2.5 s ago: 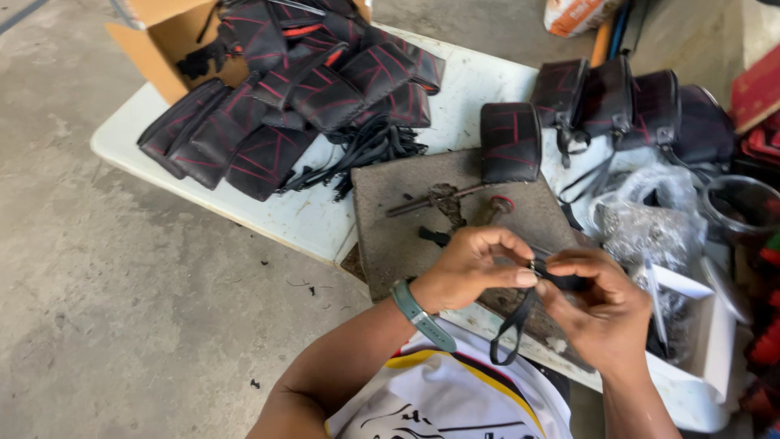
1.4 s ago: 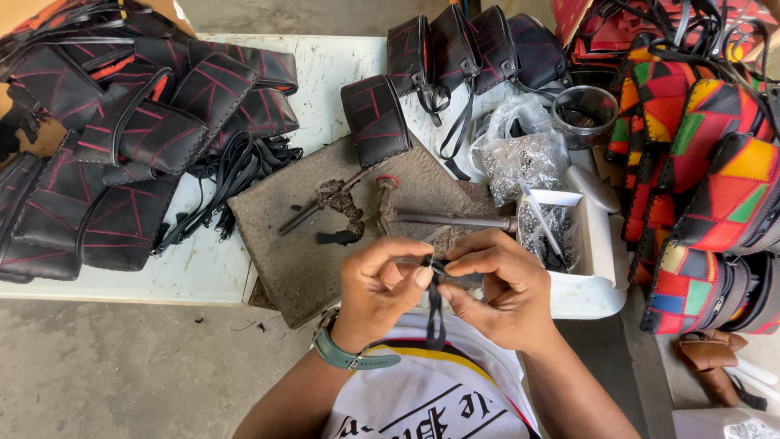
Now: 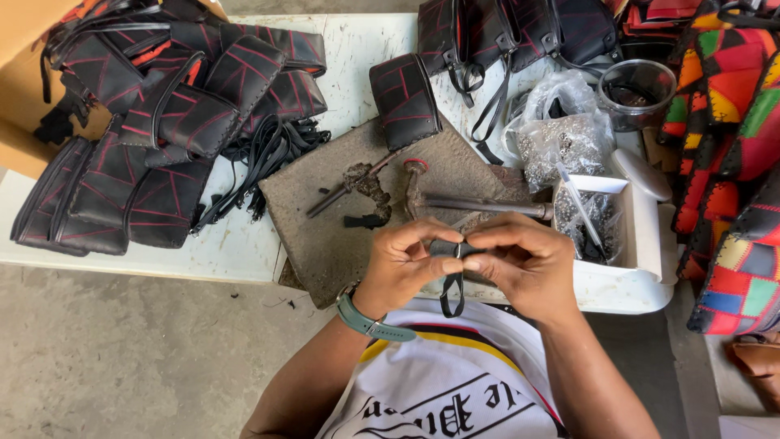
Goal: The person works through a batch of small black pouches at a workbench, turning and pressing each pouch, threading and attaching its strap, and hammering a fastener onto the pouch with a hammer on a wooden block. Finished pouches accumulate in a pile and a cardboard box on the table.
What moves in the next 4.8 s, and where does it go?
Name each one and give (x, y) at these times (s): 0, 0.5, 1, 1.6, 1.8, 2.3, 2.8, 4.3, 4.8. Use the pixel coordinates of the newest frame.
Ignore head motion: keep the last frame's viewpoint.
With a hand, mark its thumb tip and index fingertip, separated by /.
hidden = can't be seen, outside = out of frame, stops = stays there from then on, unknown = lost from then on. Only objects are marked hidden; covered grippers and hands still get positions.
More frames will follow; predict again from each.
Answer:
black wrist strap with metal ring: (453, 284) (453, 286) (478, 263) (493, 260) (492, 267) (497, 275) (502, 277) (460, 257) (445, 239)
black pouch with red line pattern: (405, 100) (405, 100) (395, 84) (457, 152) (461, 158) (466, 164) (478, 171) (421, 181) (418, 168)
left hand: (454, 267)/(456, 242) (469, 254)/(466, 194) (442, 115)/(435, 122) (434, 183)/(416, 205) (442, 197)/(437, 203) (459, 213)/(454, 222) (468, 215)/(468, 217) (426, 201)/(424, 204) (412, 175)/(418, 167)
right hand: (468, 262)/(472, 243) (487, 235)/(487, 227) (510, 212)/(500, 213) (490, 205)/(493, 199) (480, 211)/(495, 204) (473, 214)/(493, 214) (491, 224)/(506, 226) (580, 224)/(585, 219) (585, 215)/(590, 208)

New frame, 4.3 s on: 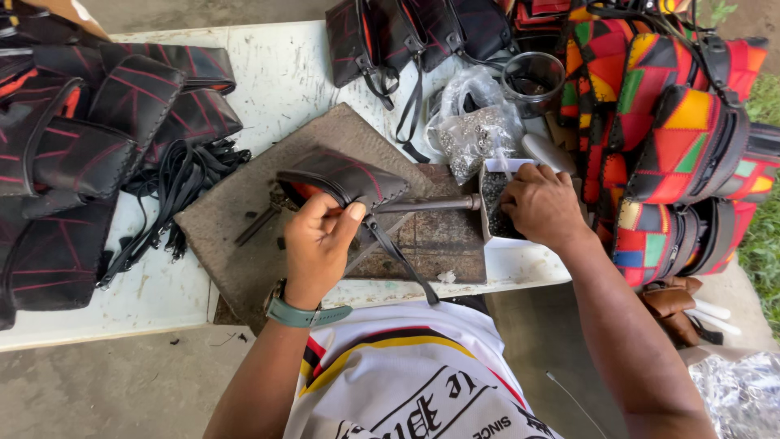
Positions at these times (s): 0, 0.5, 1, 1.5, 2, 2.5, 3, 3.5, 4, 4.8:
black wrist strap with metal ring: (400, 259) (383, 242) (385, 231) (396, 250) (400, 261) (405, 256) (427, 260) (435, 264) (433, 292) (425, 323)
black pouch with red line pattern: (347, 189) (344, 176) (351, 169) (364, 170) (343, 175) (341, 166) (352, 180) (331, 181) (345, 205) (373, 218)
left hand: (357, 208)/(357, 211) (339, 184)/(344, 174) (349, 186)/(350, 193) (366, 195)/(363, 202) (375, 209)/(366, 215) (378, 207)/(370, 212) (391, 218)/(384, 223) (399, 236)/(392, 230) (414, 267)/(406, 265) (366, 230)/(374, 214)
right hand: (507, 207)/(510, 202) (509, 198)/(512, 192) (513, 186)/(515, 183) (444, 201)/(443, 197) (389, 206)/(388, 201) (389, 202)/(389, 195) (404, 218)/(417, 188) (413, 228)/(427, 189) (425, 263)/(416, 227) (413, 250)/(404, 204)

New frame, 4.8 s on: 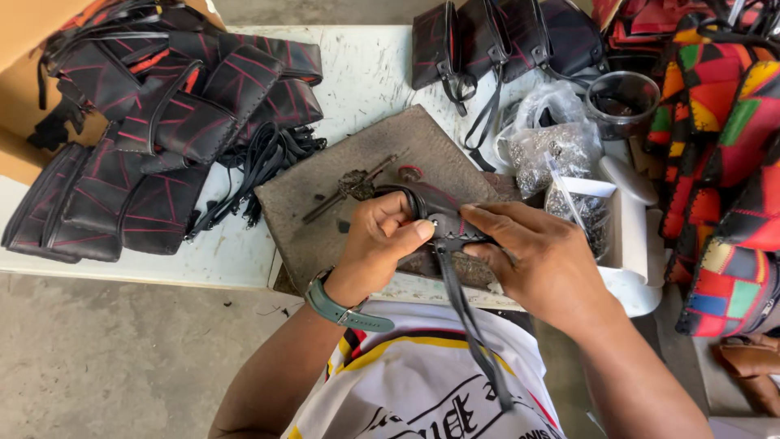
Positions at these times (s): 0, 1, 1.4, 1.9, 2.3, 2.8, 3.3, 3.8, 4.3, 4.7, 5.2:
black wrist strap with metal ring: (469, 327) (449, 113) (541, 101) (557, 79) (553, 185) (544, 76) (437, 82) (430, 61) (467, 68) (450, 109) (467, 111)
black pouch with red line pattern: (436, 216) (474, 182) (466, 170) (476, 170) (465, 169) (463, 167) (433, 179) (427, 182) (442, 184) (441, 186) (447, 185)
left hand: (426, 227)/(435, 214) (421, 151)/(437, 149) (457, 178)/(452, 179) (455, 188)/(454, 185) (458, 184)/(453, 182) (436, 164)/(440, 158) (395, 155)/(409, 149) (399, 173)/(400, 164) (424, 174)/(424, 170) (411, 166)/(419, 161) (433, 183)/(435, 176)
right hand: (469, 253)/(468, 208) (518, 139)/(495, 134) (482, 164)/(498, 152) (471, 197)/(472, 183) (476, 195)/(476, 181) (556, 159)/(564, 146) (581, 165)/(590, 165) (579, 215)/(580, 216) (581, 227)/(575, 228) (573, 225)/(580, 220) (491, 153)/(489, 126)

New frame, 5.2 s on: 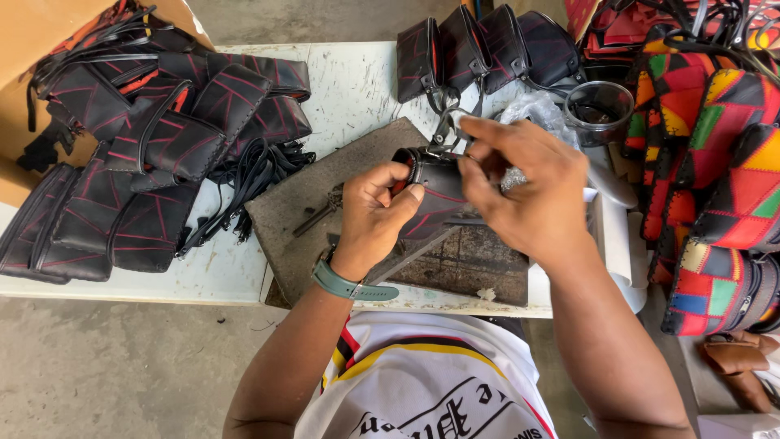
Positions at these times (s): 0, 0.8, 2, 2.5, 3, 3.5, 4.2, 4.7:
black wrist strap with metal ring: (448, 122) (465, 127) (486, 108) (467, 106) (473, 93) (483, 89) (533, 136) (558, 220)
black pouch with red line pattern: (433, 193) (432, 204) (435, 205) (443, 202) (449, 193) (448, 193) (435, 185) (410, 220)
left hand: (418, 191)/(420, 185) (424, 198)/(424, 195) (433, 206)/(426, 206) (430, 202)/(423, 204) (427, 204)/(418, 207) (432, 206)/(424, 206) (444, 231)/(439, 219) (461, 270)/(462, 254)
right hand: (471, 161)/(467, 135) (457, 196)/(452, 181) (451, 201)/(456, 190) (470, 194)/(473, 185) (463, 218)/(468, 211) (457, 221)/(465, 213) (461, 225)/(504, 196) (470, 256)/(478, 207)

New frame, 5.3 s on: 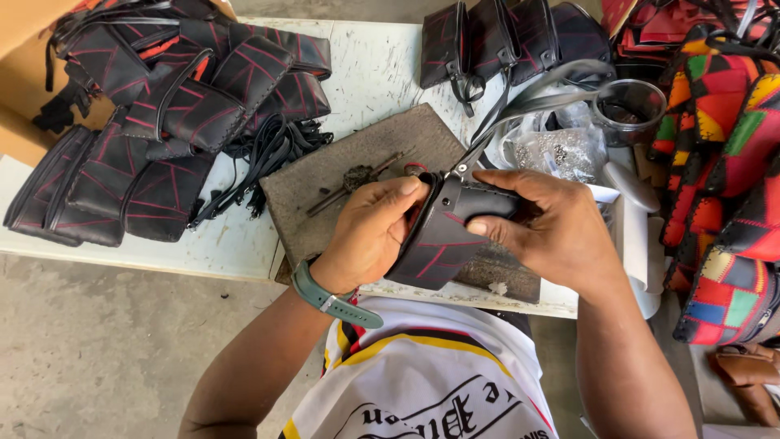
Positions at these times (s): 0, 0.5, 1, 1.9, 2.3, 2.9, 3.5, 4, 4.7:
black wrist strap with metal ring: (534, 95) (502, 296) (494, 314) (460, 302) (460, 308) (454, 311) (421, 319) (401, 294) (405, 303)
black pouch with red line pattern: (448, 229) (388, 336) (407, 345) (381, 338) (380, 341) (372, 353) (340, 367) (324, 327) (340, 325)
metal rivet setter rod: (327, 201) (327, 201) (327, 201) (327, 201) (327, 201) (327, 201) (327, 201) (311, 158) (285, 306)
worn gray-brown work block: (366, 183) (366, 183) (367, 197) (338, 198) (338, 198) (338, 198) (351, 191) (374, 187) (374, 187)
dark worn wooden board: (494, 271) (494, 271) (494, 271) (494, 271) (443, 254) (411, 274) stops
left hand: (410, 186)/(432, 195) (412, 291)/(414, 290) (348, 215)/(335, 195) (275, 199)/(267, 210) (325, 276)/(334, 278) (320, 334)/(297, 329) (296, 222)/(273, 217) (322, 160)/(318, 161) (328, 309)/(327, 299)
right hand: (468, 227)/(478, 173) (438, 367)/(432, 318) (448, 373)/(472, 342) (418, 362)/(436, 328) (416, 369)/(436, 336) (412, 381)/(423, 342) (382, 389)/(377, 350) (371, 352)/(353, 325) (370, 348)/(356, 327)

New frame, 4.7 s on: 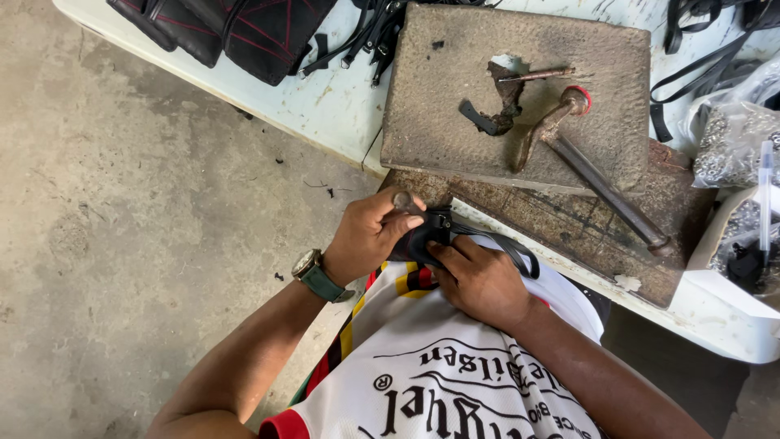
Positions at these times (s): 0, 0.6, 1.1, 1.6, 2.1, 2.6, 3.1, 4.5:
black wrist strap with metal ring: (500, 244) (501, 243) (501, 241) (502, 235) (503, 237) (507, 229) hidden (323, 251)
claw hammer with red face: (585, 171) (568, 153) (725, 145) (670, 140) (629, 136) (636, 176) stops
metal rivet setter rod: (403, 204) (441, 248) (450, 275) (406, 265) (422, 254) (420, 246) hidden (431, 236)
left hand: (418, 219)/(418, 209) (420, 226)/(423, 211) (414, 225)/(418, 209) (423, 222)/(425, 200) (421, 227)/(423, 209) (420, 233)/(425, 217) (427, 236)/(438, 207) (424, 222)/(424, 213)
right hand: (440, 273)/(434, 247) (565, 197)/(590, 155) (626, 169)/(642, 155) outside (629, 160)/(642, 126) (545, 230)/(559, 226) (385, 236)/(383, 206) (423, 284)/(407, 261)

